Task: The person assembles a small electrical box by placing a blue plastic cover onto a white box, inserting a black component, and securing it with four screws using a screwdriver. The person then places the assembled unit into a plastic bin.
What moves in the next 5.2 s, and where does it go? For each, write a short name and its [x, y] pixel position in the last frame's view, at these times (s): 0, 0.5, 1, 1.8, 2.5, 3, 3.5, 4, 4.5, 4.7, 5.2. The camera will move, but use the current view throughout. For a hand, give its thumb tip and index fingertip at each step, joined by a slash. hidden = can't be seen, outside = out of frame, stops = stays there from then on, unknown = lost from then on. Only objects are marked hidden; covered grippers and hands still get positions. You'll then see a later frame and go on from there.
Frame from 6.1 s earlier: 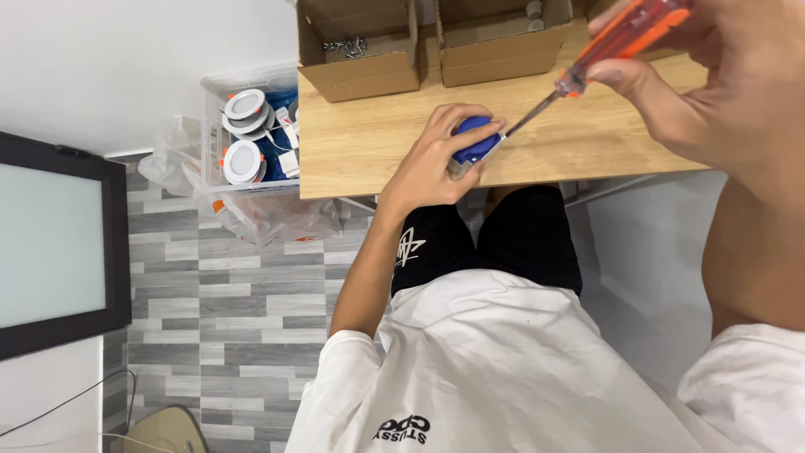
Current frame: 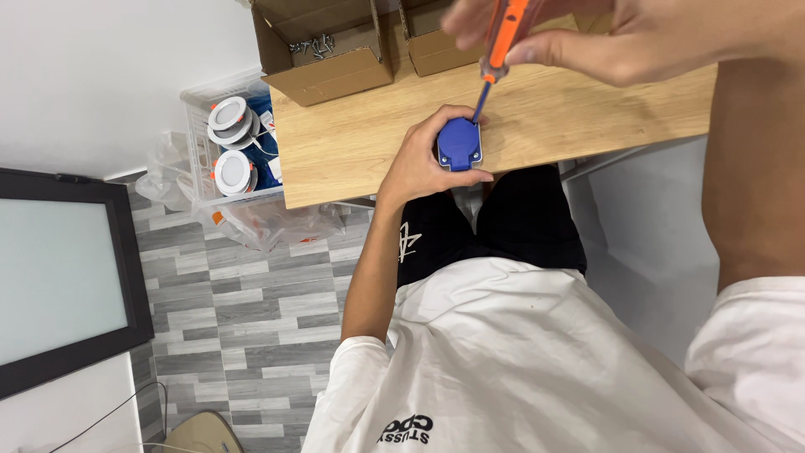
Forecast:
white electrical box with blue cover: [459, 143] [458, 143] [459, 143] [459, 142] [459, 141] [458, 135] [463, 111] [462, 113] [470, 107] [475, 107] [460, 117]
orange-handled screwdriver: [498, 58] [488, 39] [485, 57] [482, 45] [512, 49] [542, 61] [565, 82] [564, 88] stops
left hand: [495, 186]/[479, 126] [495, 185]/[480, 126] [495, 186]/[481, 127] [495, 181]/[480, 127] [496, 177]/[479, 124] [495, 168]/[467, 116] [477, 149]/[444, 96] [476, 150]/[450, 104] [469, 140]/[440, 94] [477, 159]/[438, 82] [476, 158]/[447, 106]
right hand: [503, 52]/[464, 46] [442, 56]/[507, 49] [473, 70]/[490, 61] [441, 62]/[525, 46] [500, 34]/[506, 47] [523, 83]/[532, 58] [514, 108]/[526, 80] [513, 118]/[523, 80] [496, 120]/[494, 84] [497, 134]/[500, 88] [491, 141]/[491, 74]

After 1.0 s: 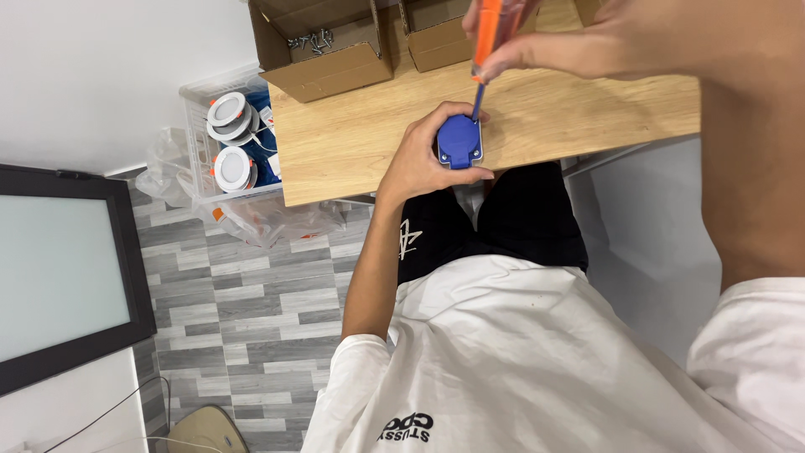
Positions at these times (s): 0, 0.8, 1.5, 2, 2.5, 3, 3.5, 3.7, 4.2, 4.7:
white electrical box with blue cover: [459, 141] [459, 140] [460, 138] [459, 132] [464, 108] [464, 110] [471, 105] [477, 104] [462, 115] [462, 120]
orange-handled screwdriver: [485, 53] [482, 40] [513, 44] [544, 57] [567, 78] [566, 84] stops
left hand: [495, 184]/[481, 124] [496, 179]/[480, 124] [496, 175]/[479, 121] [496, 166]/[467, 113] [477, 147]/[444, 93] [476, 148]/[450, 101] [469, 137]/[439, 91] [477, 157]/[437, 79] [476, 156]/[446, 104] [460, 149]/[446, 90]
right hand: [473, 67]/[489, 58] [440, 59]/[526, 42] [500, 30]/[507, 43] [524, 79]/[534, 54] [515, 104]/[528, 76] [514, 114]/[524, 76] [496, 117]/[494, 81] [497, 132]/[501, 85] [491, 139]/[491, 71] [482, 164]/[482, 88]

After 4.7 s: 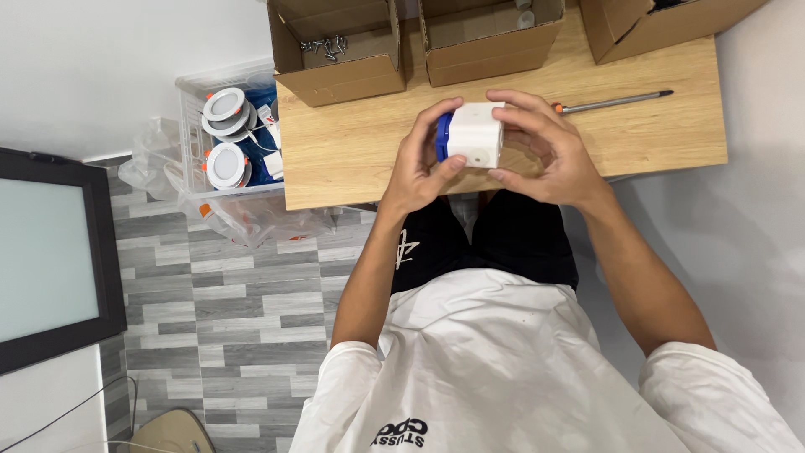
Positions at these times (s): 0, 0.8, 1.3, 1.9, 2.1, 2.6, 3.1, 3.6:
white electrical box with blue cover: [472, 136] [478, 140] [481, 141] [480, 135] [474, 145] [348, 169] [204, 183] [213, 171]
left hand: [469, 165]/[459, 106] [480, 167]/[472, 115] [480, 170]/[466, 104] [482, 180]/[468, 127] [473, 184]/[455, 112] [307, 185]/[321, 145] [178, 187]/[190, 175] [163, 165]/[165, 150]
right hand: [490, 181]/[496, 108] [492, 179]/[506, 107] [492, 175]/[511, 108] [498, 162]/[509, 101] [479, 182]/[490, 126] [461, 195]/[461, 172] [493, 162]/[495, 163] [490, 163]/[490, 166]

